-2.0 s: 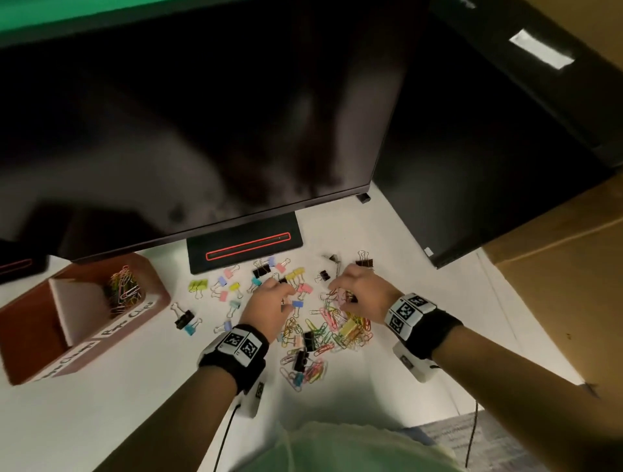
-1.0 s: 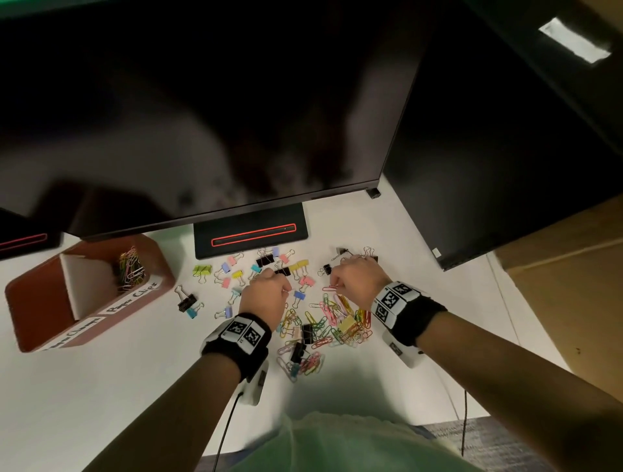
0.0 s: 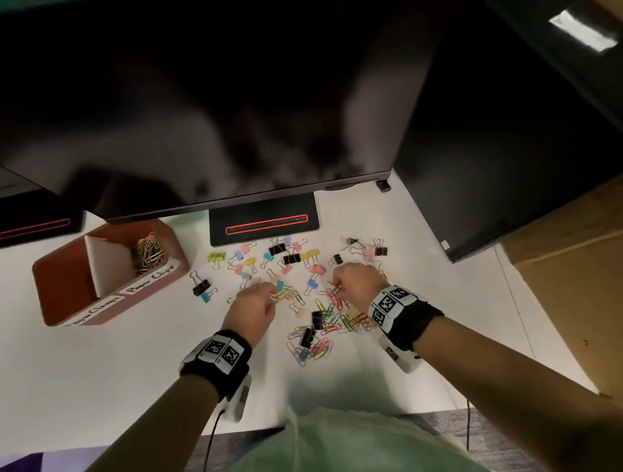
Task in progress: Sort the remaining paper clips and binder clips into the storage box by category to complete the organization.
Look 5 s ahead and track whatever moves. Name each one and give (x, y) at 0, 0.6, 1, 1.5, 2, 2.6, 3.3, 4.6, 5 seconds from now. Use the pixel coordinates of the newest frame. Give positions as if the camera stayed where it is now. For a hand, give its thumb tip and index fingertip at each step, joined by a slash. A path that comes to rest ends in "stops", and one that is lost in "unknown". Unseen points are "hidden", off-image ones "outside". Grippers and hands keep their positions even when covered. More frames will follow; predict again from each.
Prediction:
bunch of colored paper clips: hidden hidden (274, 293) (279, 299) (303, 327) (252, 304) (134, 257) hidden hidden
bunch of colored paper clips: hidden hidden hidden (313, 288) (319, 293) (290, 273) (135, 249) hidden hidden
left hand: (271, 302)/(278, 291) (278, 295)/(280, 282) (276, 295)/(272, 290) (276, 304)/(280, 295) (299, 327)/(298, 324) (250, 307)/(248, 308) (127, 270)/(141, 252) (281, 331)/(279, 329) (262, 335)/(264, 331)
right hand: (336, 292)/(334, 281) (337, 288)/(334, 288) (319, 304)/(318, 274) (316, 289)/(317, 285) (327, 292)/(323, 292) (291, 277)/(289, 277) (139, 258)/(133, 243) (303, 289)/(302, 290) (292, 292)/(291, 289)

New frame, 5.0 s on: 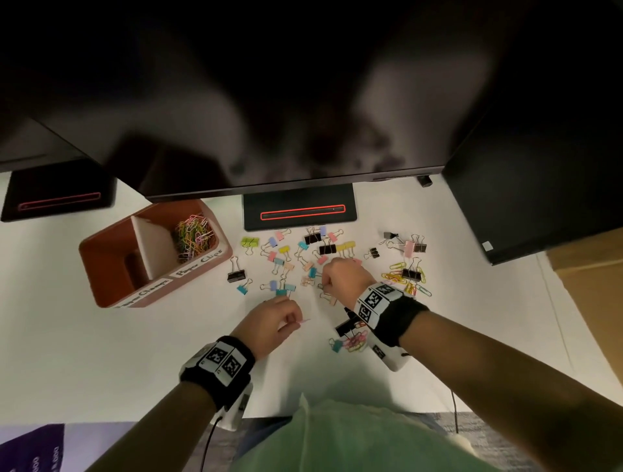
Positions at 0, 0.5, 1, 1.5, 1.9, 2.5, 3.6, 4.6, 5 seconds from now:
black binder clip: (345, 328) (346, 323) (318, 275) stops
bunch of pink and yellow paper clips: (356, 341) (356, 341) (356, 341) (347, 324) (329, 318) (215, 261) hidden hidden hidden
bunch of green and yellow paper clips: hidden hidden hidden hidden hidden hidden (388, 301) (381, 295) (372, 291)
left hand: (298, 324)/(300, 321) (334, 339)/(353, 320) (342, 328)/(342, 322) (344, 327)/(339, 324) (327, 317)/(323, 315) (214, 267)/(214, 269) (348, 321)/(352, 302) (341, 305)/(345, 303) (338, 303)/(344, 302)
right hand: (327, 283)/(325, 279) (355, 270)/(344, 269) (372, 327)/(357, 304) (365, 309)/(361, 305) (358, 303)/(355, 298) (271, 267)/(267, 264) (400, 321)/(393, 303) (387, 311)/(384, 294) (378, 300)/(372, 293)

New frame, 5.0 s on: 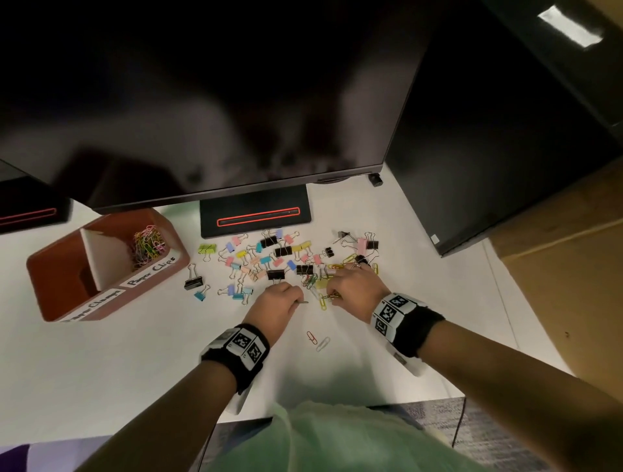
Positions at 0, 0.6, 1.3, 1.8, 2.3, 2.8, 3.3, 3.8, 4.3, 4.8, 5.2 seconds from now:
bunch of green and yellow paper clips: (326, 290) (297, 281) (116, 235) hidden hidden hidden hidden hidden hidden hidden hidden
bunch of yellow and orange paper clips: hidden hidden hidden hidden hidden (350, 283) (344, 279) (342, 280) (267, 257) (125, 239) hidden
left hand: (294, 303)/(300, 302) (274, 295)/(277, 292) (115, 254)/(116, 234) (210, 292)/(218, 285) (302, 292)/(303, 269) (300, 286)/(304, 284) (293, 293)/(300, 291) (268, 284)/(275, 277) (172, 267)/(177, 257) (114, 255)/(121, 237) (254, 293)/(261, 282)
right hand: (331, 297)/(327, 291) (301, 276)/(292, 269) (115, 241)/(112, 218) (289, 257)/(284, 248) (375, 301)/(364, 273) (353, 288)/(352, 282) (347, 282)/(344, 276) (348, 278)/(342, 276) (267, 257)/(267, 261) (119, 245)/(121, 229) (320, 266)/(315, 257)

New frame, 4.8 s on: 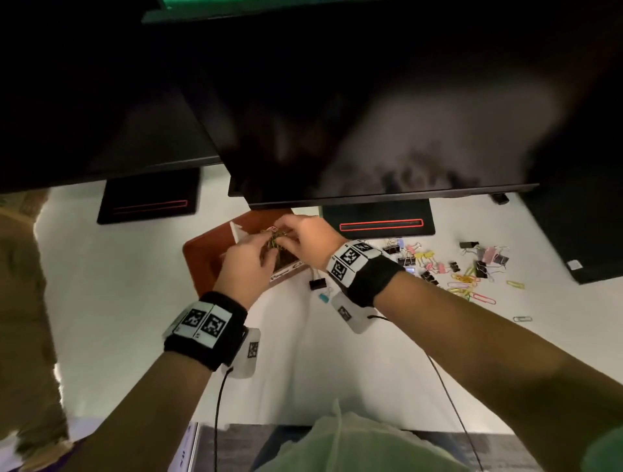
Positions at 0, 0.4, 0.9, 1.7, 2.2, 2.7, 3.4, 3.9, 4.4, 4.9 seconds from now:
bunch of yellow and orange paper clips: hidden hidden (472, 282) (472, 282) (474, 286) (467, 292) (484, 298) (484, 310) (479, 310) (441, 270)
left hand: (273, 249)/(275, 233) (405, 301)/(408, 290) (444, 308)/(439, 295) (456, 312)/(468, 288) (440, 308)/(446, 302) (452, 301)/(462, 287) (427, 308)/(427, 301) (421, 304)/(422, 297) (421, 302)/(422, 302) (355, 260)/(354, 258)
right hand: (278, 241)/(276, 226) (466, 280)/(458, 271) (517, 321)/(505, 313) (487, 306)/(471, 286) (482, 299)/(476, 296) (469, 295)/(465, 290) (488, 296)/(477, 292) (487, 307)/(476, 304) (484, 306)/(473, 305) (439, 274)/(430, 272)

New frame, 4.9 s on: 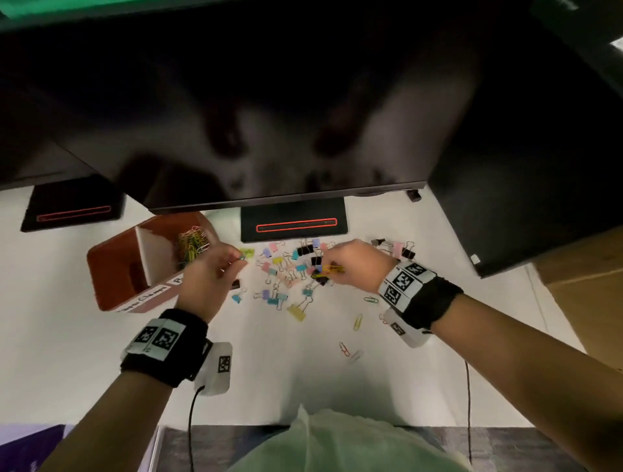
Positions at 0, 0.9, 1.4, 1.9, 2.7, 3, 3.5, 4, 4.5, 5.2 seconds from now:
black binder clip: (394, 266) (394, 266) (394, 266) (394, 266) (382, 262) (398, 270) (396, 269) (408, 255) (391, 289) (370, 246)
bunch of yellow, green and red paper clips: hidden hidden hidden hidden (374, 300) (373, 300) (387, 279) (392, 279) (363, 289) (361, 318)
left hand: (244, 261)/(241, 260) (265, 266)/(272, 256) (360, 284)/(366, 271) (354, 284)/(360, 285) (372, 296)/(373, 293) (369, 294)/(371, 294) (390, 285)/(386, 268) (388, 276)/(385, 276) (363, 290)/(360, 289) (360, 317)/(358, 314)
right hand: (330, 272)/(324, 270) (315, 255)/(310, 247) (422, 287)/(418, 277) (411, 275)/(407, 264) (399, 274)/(390, 267) (411, 278)/(411, 279) (415, 275)/(411, 261) (434, 263)/(434, 243) (418, 304)/(406, 298) (400, 312)/(393, 309)

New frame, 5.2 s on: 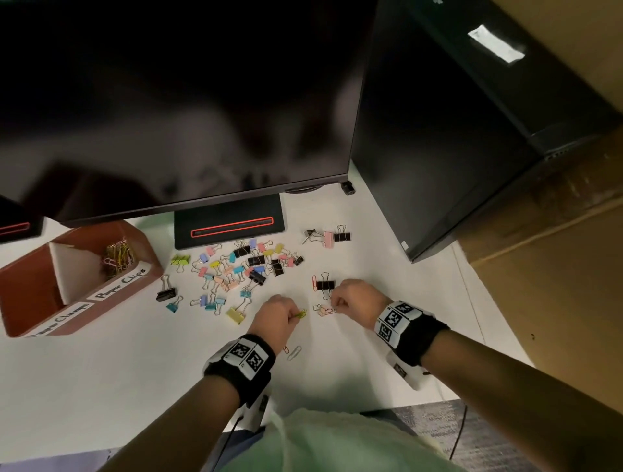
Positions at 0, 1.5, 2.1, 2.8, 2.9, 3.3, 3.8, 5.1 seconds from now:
bunch of yellow, green and red paper clips: (300, 314) (284, 339) (289, 313) (281, 303) (288, 306) (301, 303) (297, 300) (75, 266)
pale paper clip: (294, 352) (294, 352) (294, 352) (293, 354) (298, 349) (327, 310) (329, 296) hidden
left hand: (298, 313)/(297, 311) (281, 335)/(280, 332) (289, 312)/(288, 309) (281, 305)/(279, 304) (289, 307)/(288, 306) (298, 305)/(298, 294) (294, 301)/(288, 299) (75, 269)/(77, 254)
right hand: (336, 304)/(331, 301) (307, 277)/(306, 277) (332, 297)/(330, 297) (298, 346)/(295, 346) (302, 343)/(301, 342) (327, 310)/(327, 306) (331, 295)/(330, 294) (89, 254)/(87, 239)

